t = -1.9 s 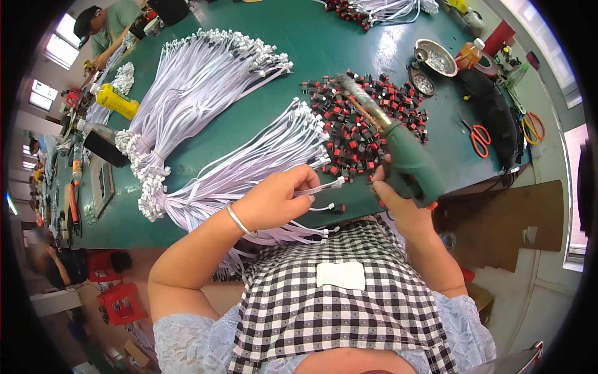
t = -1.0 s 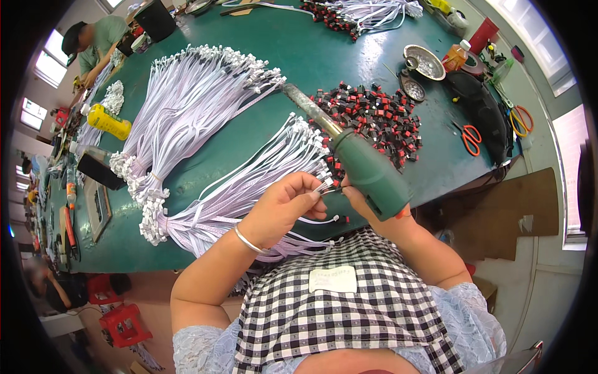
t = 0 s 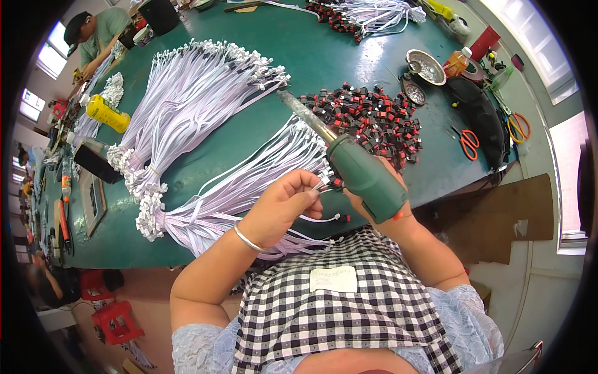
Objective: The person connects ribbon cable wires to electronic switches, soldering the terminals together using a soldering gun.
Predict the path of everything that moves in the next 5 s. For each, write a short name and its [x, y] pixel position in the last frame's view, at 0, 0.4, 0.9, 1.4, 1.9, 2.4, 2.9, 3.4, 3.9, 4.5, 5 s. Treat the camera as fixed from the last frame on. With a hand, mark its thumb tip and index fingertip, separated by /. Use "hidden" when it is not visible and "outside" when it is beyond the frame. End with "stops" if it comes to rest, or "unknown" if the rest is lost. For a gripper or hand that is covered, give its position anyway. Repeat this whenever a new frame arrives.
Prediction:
green soldering gun: [353, 162] [353, 160] [351, 160] [347, 163] [377, 147] [380, 166] [373, 158] [368, 160] [363, 161] [408, 244] [400, 246]
white ribbon cable: [320, 186] [321, 186] [321, 187] [323, 187] [322, 189] [323, 201] [323, 205] [326, 206] [325, 206] [320, 191] [321, 192]
red and black switch: [337, 183] [338, 183] [338, 183] [335, 186] [340, 188] [349, 200] [346, 203] [345, 205] [343, 203] [334, 183] [334, 183]
left hand: [315, 192]/[322, 187] [316, 192]/[322, 188] [316, 192]/[322, 188] [318, 193]/[325, 189] [319, 194]/[326, 191] [320, 203]/[324, 199] [323, 213]/[324, 208] [334, 211]/[332, 208] [335, 206]/[331, 208] [328, 192]/[326, 191] [327, 194]/[325, 193]
right hand: [350, 193]/[351, 160] [347, 190]/[348, 167] [350, 190]/[353, 158] [345, 189]/[347, 168] [351, 194]/[356, 159] [352, 208]/[355, 176] [349, 211]/[353, 170] [352, 203]/[353, 173] [349, 198]/[350, 186] [398, 246]/[394, 230] [384, 257]/[390, 242]

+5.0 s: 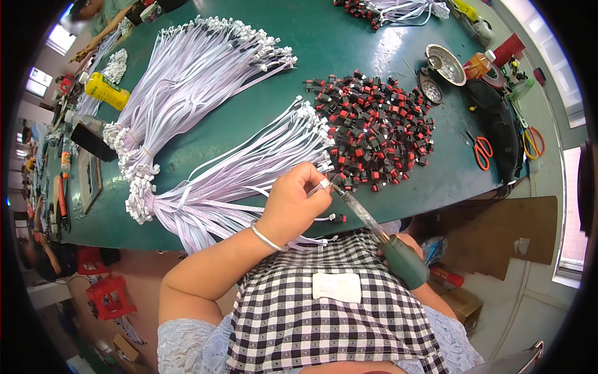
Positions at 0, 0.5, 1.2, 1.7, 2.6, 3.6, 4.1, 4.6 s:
green soldering gun: [397, 251] [413, 246] [386, 154] [381, 155] [371, 168] [403, 228] [397, 249] [405, 249]
red and black switch: [334, 180] [334, 179] [350, 199] [342, 199] [345, 195] [333, 183] [337, 177] [337, 177]
left hand: [325, 190]/[322, 189] [325, 190]/[322, 189] [323, 203]/[322, 194] [329, 207]/[327, 174] [330, 200]/[328, 198] [326, 190]/[325, 187] [330, 185]/[326, 182] [329, 184]/[325, 183]
right hand: [379, 259]/[387, 245] [396, 245]/[398, 225] [355, 196]/[359, 189] [351, 200]/[351, 187] [346, 203]/[349, 181] [382, 229]/[385, 205] [379, 256]/[385, 240] [388, 252]/[392, 233]

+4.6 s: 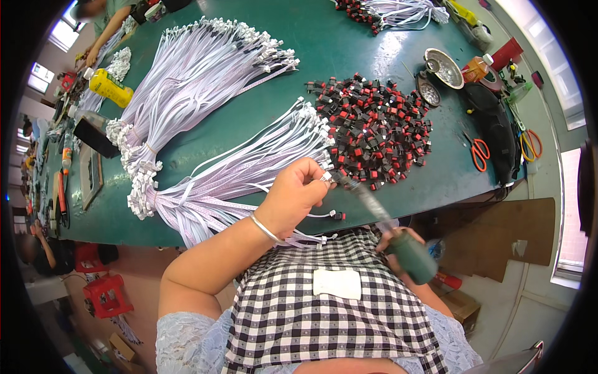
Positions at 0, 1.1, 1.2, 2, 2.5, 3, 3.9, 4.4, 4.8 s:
green soldering gun: [404, 247] [382, 181] [382, 181] [400, 91] [434, 92] [458, 142] [406, 150] [375, 169] [368, 161]
white ribbon cable: [324, 178] [329, 204] [330, 203] [266, 223] [308, 234] [308, 234] hidden hidden hidden
red and black switch: [336, 175] [347, 205] [346, 205] [340, 243] hidden hidden hidden hidden hidden
white ribbon cable: hidden hidden hidden hidden hidden [309, 179] [308, 180] [308, 206] [302, 203]
red and black switch: hidden hidden hidden hidden hidden [418, 169] [367, 191] [337, 208] [331, 206]
left hand: [329, 181]/[325, 180] [333, 212]/[328, 194] [334, 212]/[329, 194] [333, 246]/[340, 237] [312, 201]/[313, 195] [297, 190]/[294, 185] [301, 191]/[308, 173] [310, 214]/[313, 212] [305, 211]/[306, 204]
right hand: [386, 250]/[390, 231] [349, 212]/[355, 197] [348, 213]/[355, 198] [413, 118]/[414, 89] [422, 113]/[427, 92] [422, 176]/[434, 147] [373, 198]/[382, 162] [345, 216]/[353, 178] [339, 208]/[345, 175]

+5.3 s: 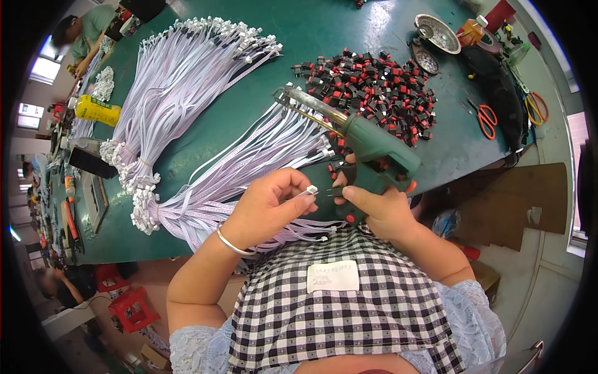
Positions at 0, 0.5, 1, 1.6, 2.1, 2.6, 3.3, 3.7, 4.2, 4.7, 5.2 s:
green soldering gun: [367, 139] [360, 135] [355, 135] [352, 139] [437, 204] [409, 235] [417, 230] [349, 156] [359, 142] [348, 154] [350, 159]
white ribbon cable: [307, 192] [308, 195] [310, 193] [309, 201] [304, 179] [307, 178] [309, 176] [311, 191] [306, 188] [302, 194] [297, 191]
red and black switch: [335, 192] [332, 187] [328, 187] [328, 190] [322, 173] [325, 171] [325, 171] [328, 188] [331, 184] [325, 190] [321, 190]
left hand: [310, 200]/[309, 194] [315, 200]/[312, 197] [314, 202]/[310, 200] [313, 203]/[309, 199] [310, 186]/[304, 187] [313, 185]/[307, 183] [314, 182]/[309, 182] [316, 197]/[308, 197] [310, 202]/[303, 187] [312, 203]/[308, 194] [306, 200]/[302, 191]
right hand: [345, 191]/[347, 159] [339, 187]/[342, 156] [337, 183]/[340, 156] [335, 187]/[339, 162] [402, 209]/[399, 192] [388, 243]/[393, 230] [391, 235]/[392, 215] [333, 197]/[332, 173] [333, 188]/[333, 174] [326, 196]/[332, 171] [323, 199]/[323, 181]

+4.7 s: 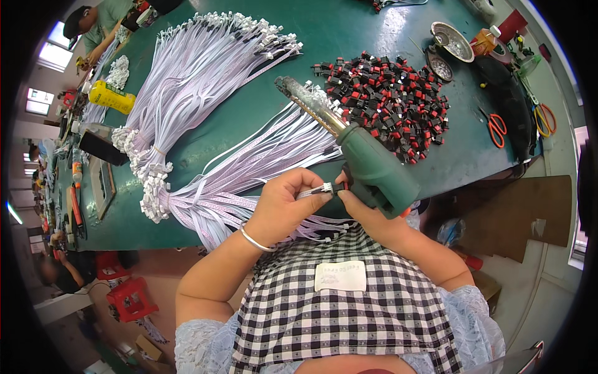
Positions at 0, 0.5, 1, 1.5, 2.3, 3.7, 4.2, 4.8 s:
green soldering gun: [364, 153] [365, 158] [365, 151] [375, 130] [363, 125] [411, 230] [407, 228] [380, 157]
white ribbon cable: [317, 190] [312, 187] [311, 184] [315, 181] [321, 181] [324, 161] [326, 161] [333, 193]
red and black switch: [340, 187] [336, 187] [334, 184] [337, 178] [338, 180] [339, 157] [341, 158] [342, 194]
left hand: [327, 200]/[323, 191] [320, 196]/[317, 187] [319, 192]/[316, 181] [313, 192]/[313, 182] [325, 187]/[323, 182] [330, 165]/[328, 165] [332, 165]/[328, 166] [335, 198]/[330, 196]
right hand: [340, 193]/[347, 168] [337, 196]/[338, 179] [335, 191]/[336, 174] [347, 179]/[345, 166] [344, 175]/[349, 161] [392, 237]/[396, 221] [392, 235]/[397, 223] [355, 198]/[359, 171]

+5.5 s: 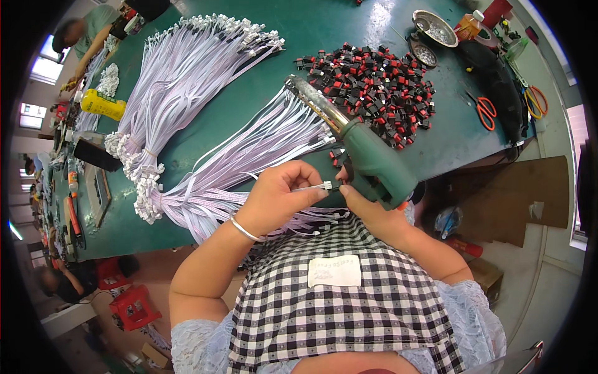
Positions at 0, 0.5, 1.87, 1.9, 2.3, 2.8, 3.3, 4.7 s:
green soldering gun: [366, 148] [452, 125] [460, 113] [461, 114] [457, 114] [446, 124] [401, 139] [382, 144]
white ribbon cable: [314, 188] [311, 197] [312, 208] [312, 208] [312, 208] hidden hidden hidden
red and black switch: [338, 185] [335, 198] hidden hidden hidden hidden hidden hidden
white ribbon cable: hidden hidden [302, 147] [302, 148] [306, 152] [314, 153] [319, 188] [330, 204]
red and black switch: hidden hidden [424, 139] [424, 140] [415, 146] [402, 162] [366, 186] [346, 196]
left hand: [321, 197]/[318, 187] [319, 203]/[314, 195] [283, 157]/[283, 152] [283, 159]/[283, 153] [294, 167]/[289, 161] [303, 159]/[299, 154] [313, 197]/[319, 178] [331, 210]/[327, 207]
right hand: [343, 191]/[348, 167] [419, 150]/[427, 117] [435, 140]/[436, 127] [435, 143]/[437, 130] [425, 151]/[434, 122] [414, 166]/[420, 135] [372, 193]/[378, 152] [352, 187]/[357, 168]

